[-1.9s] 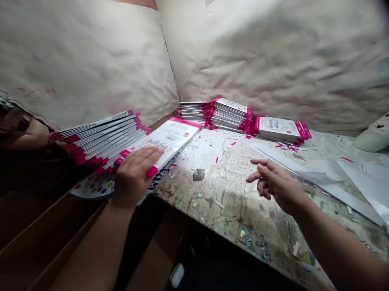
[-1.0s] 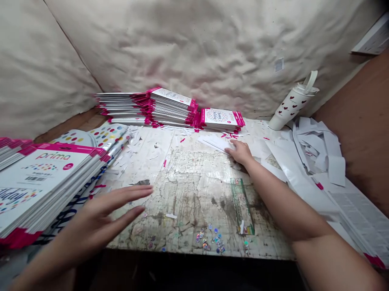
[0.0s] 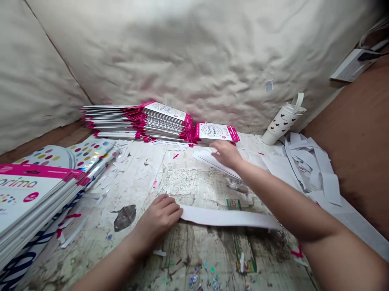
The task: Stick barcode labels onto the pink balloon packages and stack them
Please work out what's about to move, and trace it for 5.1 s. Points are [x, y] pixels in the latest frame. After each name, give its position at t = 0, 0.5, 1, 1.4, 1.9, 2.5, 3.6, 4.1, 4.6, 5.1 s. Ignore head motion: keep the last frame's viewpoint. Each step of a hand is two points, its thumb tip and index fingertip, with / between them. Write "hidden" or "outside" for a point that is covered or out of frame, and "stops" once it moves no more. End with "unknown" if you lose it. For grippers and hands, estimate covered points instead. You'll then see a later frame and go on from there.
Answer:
bundle of pink balloon packages: [216, 132] [211, 125] [210, 127] [212, 119] [201, 199] [229, 250] [213, 217] [211, 213] stops
white paper band: [228, 217] [221, 225] [220, 224] [218, 223] [186, 217] stops
long glossy strip of barcode labels: [281, 171] [281, 171] [281, 171] [281, 171] [281, 171] [281, 171] [281, 171] [281, 171] [338, 175] [334, 186]
left hand: [180, 212]/[182, 213] [173, 208]/[181, 209] [174, 208]/[180, 210] [168, 205]/[179, 199] [190, 227]/[190, 204] [218, 288]/[213, 243] [178, 231]/[179, 209] [191, 212]/[198, 194] [354, 204]/[336, 191] [342, 186]/[335, 184]
right hand: [213, 156]/[209, 149] [221, 128]/[214, 126] [218, 134]/[213, 129] [226, 124]/[221, 124] [269, 225]/[266, 206] [239, 279]/[248, 233] [220, 211]/[219, 202] [332, 223]/[338, 197] [373, 189]/[349, 174] [358, 206]/[356, 194]

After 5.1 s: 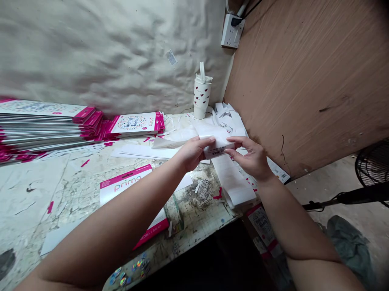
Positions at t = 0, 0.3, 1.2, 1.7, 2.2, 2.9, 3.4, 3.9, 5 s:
white paper band: [61, 236] [61, 236] [61, 236] [61, 236] [75, 236] [97, 224] [115, 214] [118, 210] [124, 208]
barcode sticker: [217, 150] [216, 151] [220, 153] hidden hidden hidden hidden hidden [133, 203]
left hand: [218, 139]/[218, 139] [217, 140]/[216, 140] [216, 141]/[217, 140] [123, 184]/[120, 184] [80, 234]/[72, 240] [119, 209]/[109, 216] [128, 208]/[123, 211] [127, 201]/[126, 211] [139, 231]/[139, 211]
right hand: [228, 151]/[227, 142] [231, 152]/[228, 146] [232, 157]/[230, 155] [194, 181]/[190, 151] [180, 183]/[168, 159] [131, 210]/[121, 178] [139, 221]/[125, 191] [142, 219]/[125, 192] [133, 198]/[146, 195]

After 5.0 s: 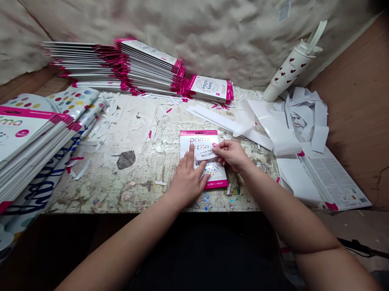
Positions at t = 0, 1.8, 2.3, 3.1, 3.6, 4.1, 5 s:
bundle of pink balloon packages: [203, 159] hidden outside stops
bundle of pink balloon packages: [210, 87] [210, 87] [210, 87] [210, 87] [210, 87] [208, 77] [228, 176]
white paper band: [199, 153] hidden outside stops
white paper band: hidden hidden [206, 117] [208, 153] [204, 149] [196, 147] [196, 147]
barcode sticker: [207, 152] hidden outside stops
right hand: [209, 148]/[217, 150] [206, 135]/[201, 130] [215, 124]/[219, 119] [190, 123]/[190, 122] [215, 91]/[207, 80] [218, 79]/[212, 75] [235, 188]/[252, 145]

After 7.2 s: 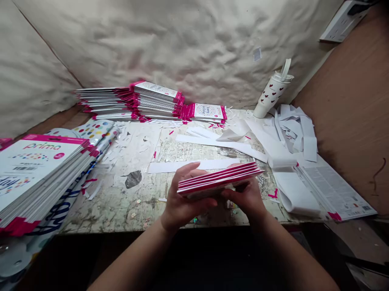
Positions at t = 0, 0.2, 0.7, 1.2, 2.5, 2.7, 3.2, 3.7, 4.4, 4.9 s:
bundle of pink balloon packages: [219, 180] [217, 178] [212, 168] [219, 170] [195, 167] stops
long glossy strip of barcode labels: [275, 151] [275, 151] [275, 151] [275, 151] [273, 151] [280, 135] [282, 141] [283, 147] [288, 147] [270, 147]
left hand: [215, 202]/[199, 166] [211, 200]/[195, 164] [212, 184]/[185, 151] [213, 186]/[202, 162] unknown
right hand: [222, 195]/[225, 178] [234, 193]/[234, 165] [238, 175]/[243, 172] [229, 181]/[235, 153] [291, 162]/[296, 154] [303, 142]/[301, 140] [315, 151]/[326, 128] [311, 157]/[315, 151] [310, 167]/[310, 161] [254, 171]/[260, 143]

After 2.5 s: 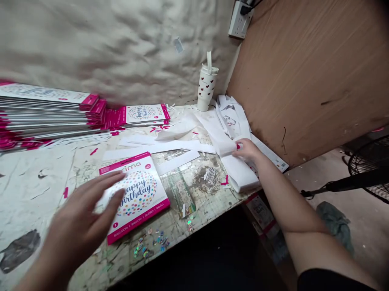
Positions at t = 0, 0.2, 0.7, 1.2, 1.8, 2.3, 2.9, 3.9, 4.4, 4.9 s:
white paper band: [176, 162] [176, 162] [176, 162] [176, 162] [176, 162] [176, 162] [168, 170] [128, 185] [138, 185] [138, 184]
long glossy strip of barcode labels: [222, 141] [222, 127] [222, 133] [222, 139] [224, 139] [212, 143] stops
right hand: [232, 150]/[235, 142] [233, 133]/[232, 131] [238, 140]/[243, 117] [237, 146]/[238, 140] [239, 155]/[236, 151] [198, 173]/[194, 145] [178, 171]/[165, 146] [136, 187]/[122, 161] [155, 195]/[138, 169] [159, 200]/[138, 177]

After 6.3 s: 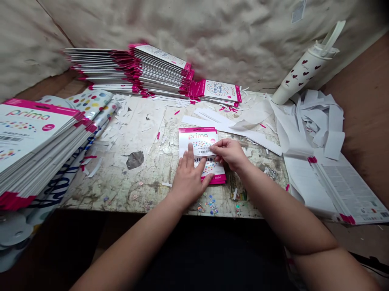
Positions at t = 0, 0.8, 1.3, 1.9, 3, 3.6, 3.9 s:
bundle of pink balloon packages: [201, 155] [201, 156] [211, 159] outside outside stops
white paper band: [198, 151] [201, 153] [209, 145] outside outside outside hidden
white paper band: hidden hidden hidden hidden [201, 121] [186, 156] [196, 157]
barcode sticker: [205, 150] [207, 152] [215, 145] outside outside outside hidden
left hand: [211, 174]/[205, 157] [196, 166]/[183, 151] [178, 160]/[173, 135] outside [115, 170]/[122, 153] [185, 160]/[187, 163] [184, 157]/[188, 160]
right hand: [208, 147]/[213, 148] [217, 159]/[226, 148] [233, 141]/[218, 136] [160, 136]/[153, 135] [219, 131]/[214, 131] [202, 143]/[208, 140] [221, 105]/[220, 89]

